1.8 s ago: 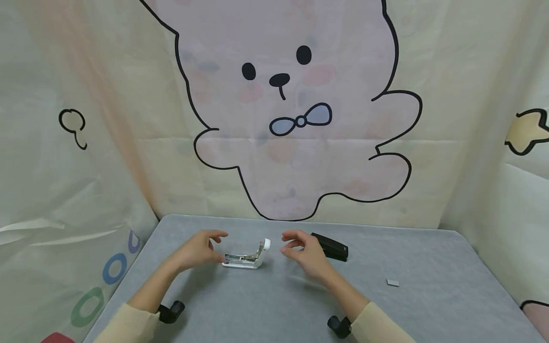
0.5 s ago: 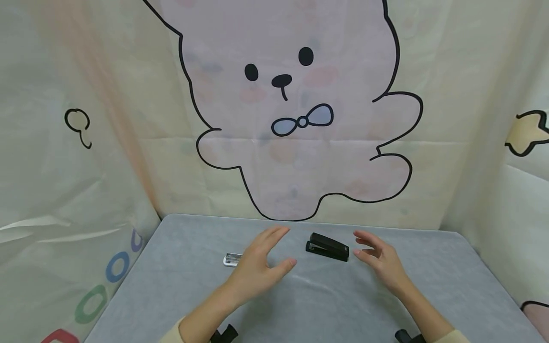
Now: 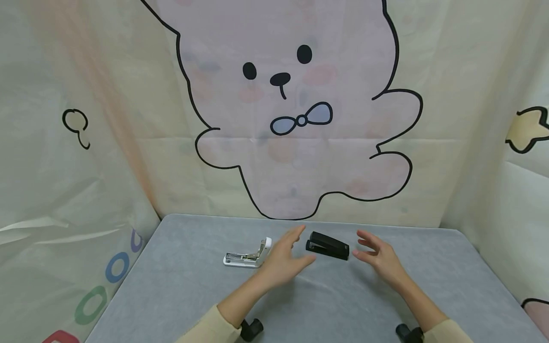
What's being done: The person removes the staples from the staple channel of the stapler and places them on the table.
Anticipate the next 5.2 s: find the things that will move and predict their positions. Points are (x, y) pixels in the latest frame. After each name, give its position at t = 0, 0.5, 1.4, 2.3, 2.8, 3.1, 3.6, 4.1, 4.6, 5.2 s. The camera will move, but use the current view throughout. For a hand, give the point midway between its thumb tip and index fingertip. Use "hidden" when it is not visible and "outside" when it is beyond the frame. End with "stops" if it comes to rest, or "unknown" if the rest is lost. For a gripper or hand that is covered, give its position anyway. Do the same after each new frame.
black stapler: (328, 246) (328, 246) (330, 246) (331, 252) (331, 258) (331, 265) (326, 279) (324, 290) stops
left hand: (315, 240) (315, 238) (321, 240) (321, 248) (320, 255) (318, 262) (314, 277) (311, 291) (309, 293) (298, 294)
right hand: (360, 241) (354, 244) (349, 252) (350, 260) (350, 266) (349, 272) (346, 290) (345, 299) (344, 301) (329, 288)

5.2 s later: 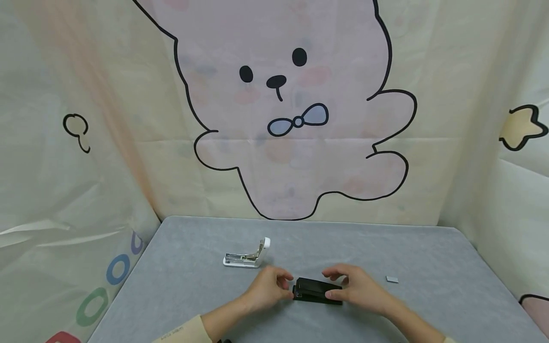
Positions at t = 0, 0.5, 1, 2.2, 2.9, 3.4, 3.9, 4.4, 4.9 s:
black stapler: (318, 291) (315, 290) (314, 289) (315, 290) (318, 292) (321, 291) (323, 292) (326, 293) (333, 294)
right hand: (327, 286) (312, 286) (309, 287) (310, 287) (320, 285) (329, 283) (339, 282) (348, 283) (366, 285)

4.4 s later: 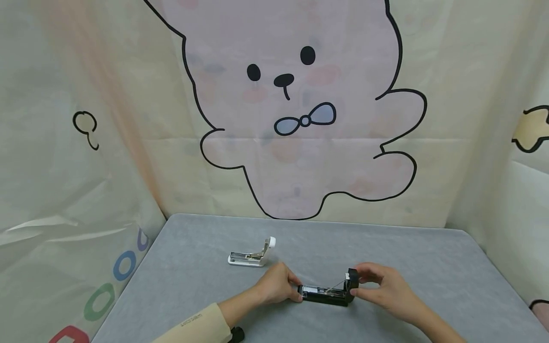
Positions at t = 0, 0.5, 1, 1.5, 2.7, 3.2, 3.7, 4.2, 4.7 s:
black stapler: (331, 293) (339, 295) (345, 295) (347, 296) (348, 297) (345, 297) (328, 296) (320, 295) (317, 296)
right hand: (354, 284) (372, 287) (382, 294) (385, 302) (389, 265) (360, 275) (338, 294) (330, 300) (325, 298)

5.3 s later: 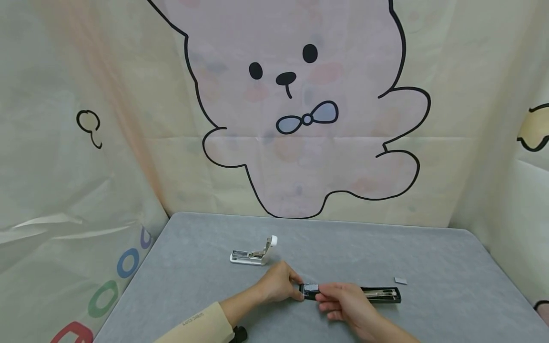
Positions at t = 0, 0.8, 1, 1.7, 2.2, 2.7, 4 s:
black stapler: (369, 295) (368, 295) (368, 295) (339, 295) (348, 295) stops
long silver staple strip: (312, 287) (309, 287) (310, 287) (333, 275) (356, 271) (384, 267) (405, 293)
right hand: (321, 292) (317, 290) (319, 290) (343, 280) (368, 275) (399, 272) (414, 297)

